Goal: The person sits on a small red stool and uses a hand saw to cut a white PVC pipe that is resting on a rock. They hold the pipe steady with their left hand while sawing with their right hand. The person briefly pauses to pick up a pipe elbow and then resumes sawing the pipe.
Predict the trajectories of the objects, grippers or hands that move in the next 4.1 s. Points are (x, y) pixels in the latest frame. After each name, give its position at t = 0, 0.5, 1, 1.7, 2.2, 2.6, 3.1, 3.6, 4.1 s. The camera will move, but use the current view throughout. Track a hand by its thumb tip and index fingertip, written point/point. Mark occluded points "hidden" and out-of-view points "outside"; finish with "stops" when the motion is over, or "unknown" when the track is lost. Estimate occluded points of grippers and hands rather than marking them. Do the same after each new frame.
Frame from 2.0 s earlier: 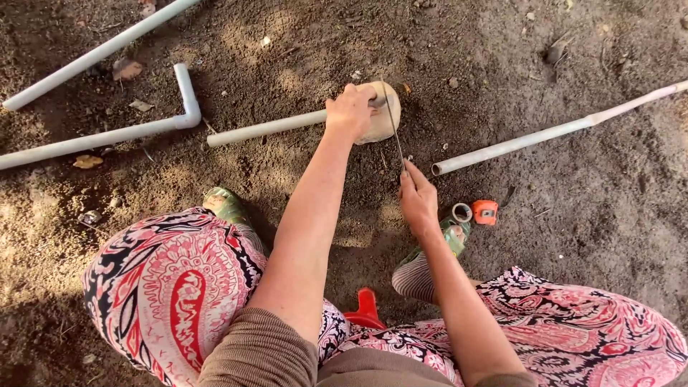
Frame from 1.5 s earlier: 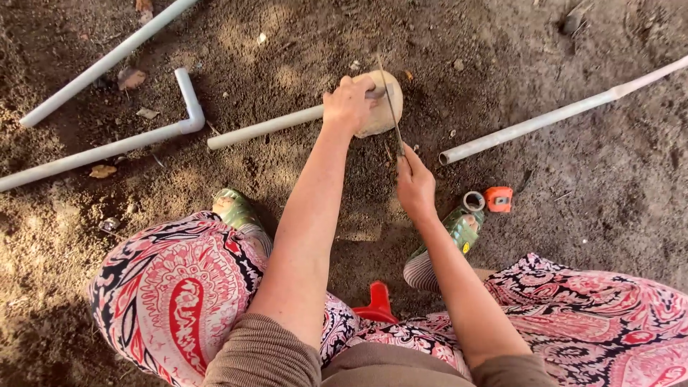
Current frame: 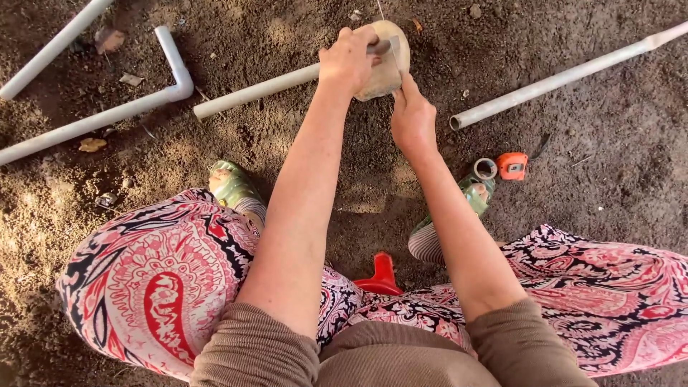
thin-bladed hand saw: (392, 52) (390, 41) (388, 38) (391, 42) (387, 32) (388, 40) (393, 48) (400, 66) (405, 81)
right hand: (399, 91)/(404, 73) (398, 84)/(402, 66) (398, 88)/(401, 67) (400, 103)/(406, 84) (397, 91)/(402, 70) (401, 95)/(405, 76) (407, 106)/(411, 87) (409, 123)/(416, 105) (411, 135)/(416, 116)

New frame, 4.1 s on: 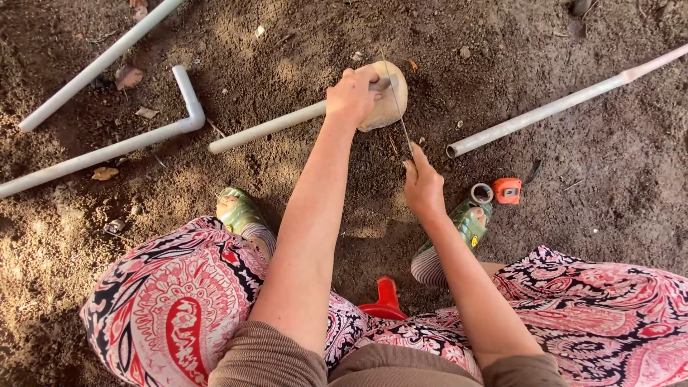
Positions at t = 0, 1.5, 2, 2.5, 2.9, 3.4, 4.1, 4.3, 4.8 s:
short straight white PVC pipe: (300, 116) (282, 125) stops
thin-bladed hand saw: (401, 114) (390, 109) (387, 102) (373, 85) (371, 75) (380, 102) (383, 102) (381, 95) (378, 91)
left hand: (371, 91)/(376, 90) (347, 97)/(336, 86) stops
right hand: (409, 163)/(413, 144) (415, 163)/(411, 148) (410, 155)/(408, 141) (395, 142)/(394, 125) (393, 132)/(391, 114) (400, 162)/(401, 141) (402, 161)/(404, 141) (398, 149)/(402, 131) (394, 148)/(399, 130)

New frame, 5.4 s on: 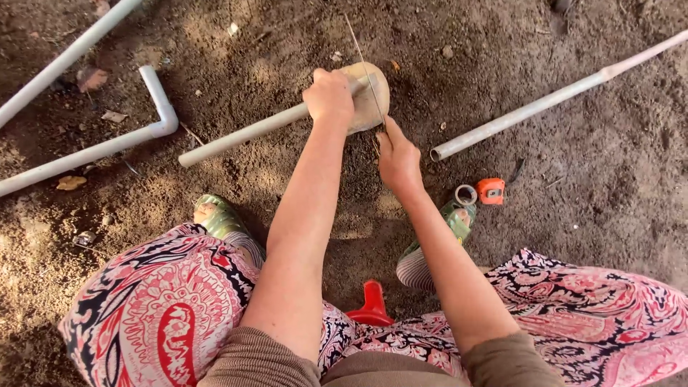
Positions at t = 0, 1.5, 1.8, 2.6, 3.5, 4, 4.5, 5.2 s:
thin-bladed hand saw: (369, 77) (381, 119) (366, 72) (365, 67) (381, 107) (365, 61) (366, 66) (373, 82)
right hand: (383, 135)/(387, 118) (391, 168)/(395, 149) (380, 129)/(385, 110) (379, 117)/(379, 100) (395, 164)/(399, 143) (378, 117)/(381, 96) (377, 117)/(378, 93) (385, 142)/(389, 123)

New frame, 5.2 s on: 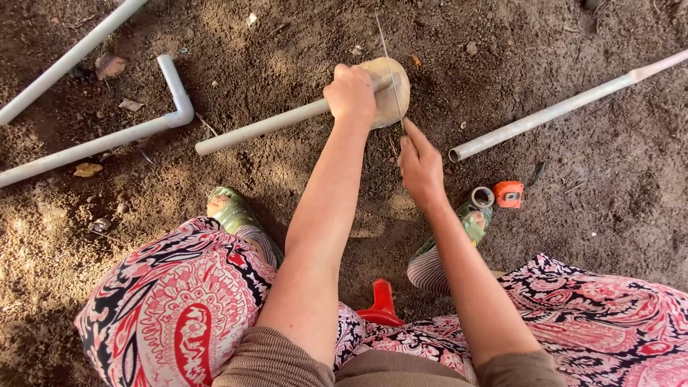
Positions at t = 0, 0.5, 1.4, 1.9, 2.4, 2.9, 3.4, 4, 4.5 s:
short straight white PVC pipe: (296, 115) (294, 114) (295, 116) (295, 115) (293, 115) (298, 119) (301, 122) (263, 142) (225, 145)
thin-bladed hand saw: (392, 77) (385, 59) (397, 97) (392, 85) (382, 60) (400, 100) (388, 75) (300, 93) outside
left hand: (366, 95)/(349, 81) (362, 96)/(348, 80) (367, 90)/(350, 81) (363, 96)/(349, 82) (360, 96)/(347, 81) (363, 101)/(353, 82) (363, 97)/(354, 86) (301, 93)/(297, 91) (104, 100)/(209, 58)
right hand: (403, 140)/(407, 120) (397, 111)/(399, 92) (410, 160)/(414, 138) (404, 146)/(410, 125) (396, 113)/(398, 95) (411, 160)/(418, 140) (406, 125)/(409, 108) (345, 167)/(336, 164) (238, 21)/(241, 31)

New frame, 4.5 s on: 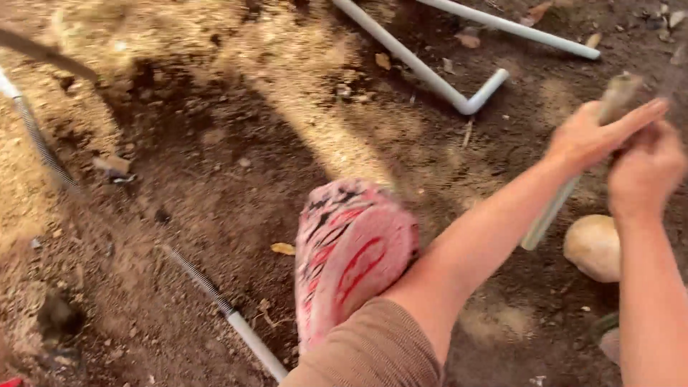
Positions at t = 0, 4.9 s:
short straight white PVC pipe: (576, 167) (505, 80)
left hand: (650, 104)/(620, 127) (636, 187)/(612, 180)
right hand: (645, 130)/(630, 133) outside/(685, 331)

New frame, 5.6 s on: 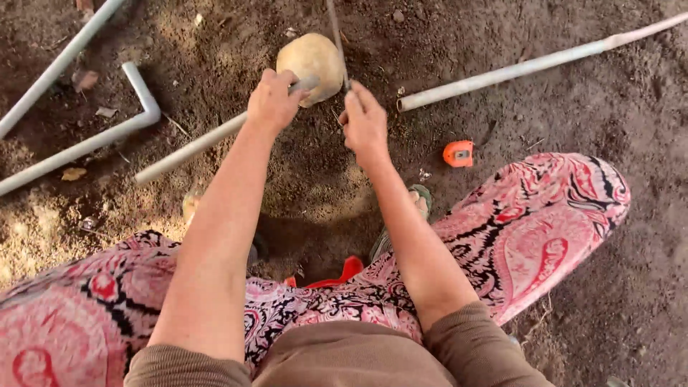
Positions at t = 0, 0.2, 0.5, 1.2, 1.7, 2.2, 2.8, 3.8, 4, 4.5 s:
short straight white PVC pipe: (227, 129) (239, 115) (247, 111) (246, 102) (232, 95) (241, 96) (242, 97) (247, 103) (247, 102) (242, 96)
thin-bladed hand saw: (340, 48) (321, 58) (332, 80) (330, 76) (327, 70) (314, 45) (310, 39) (328, 71) (312, 41) (312, 34)
left hand: (307, 89)/(299, 84) (314, 80)/(303, 73) (309, 72)/(302, 76) (316, 68)/(305, 66) (306, 64)/(291, 76) (314, 78)/(297, 72) (296, 80)/(291, 44) (309, 77)/(295, 37) (311, 79)/(297, 48) (316, 70)/(295, 36)
right hand: (354, 94)/(354, 86) (345, 106)/(344, 98) (351, 123)/(351, 112) (352, 124)/(354, 116) (351, 117)/(351, 109) (332, 83)/(334, 74) (328, 85)/(332, 72) (344, 123)/(350, 110) (331, 93)/(339, 79) (326, 87)/(332, 75)

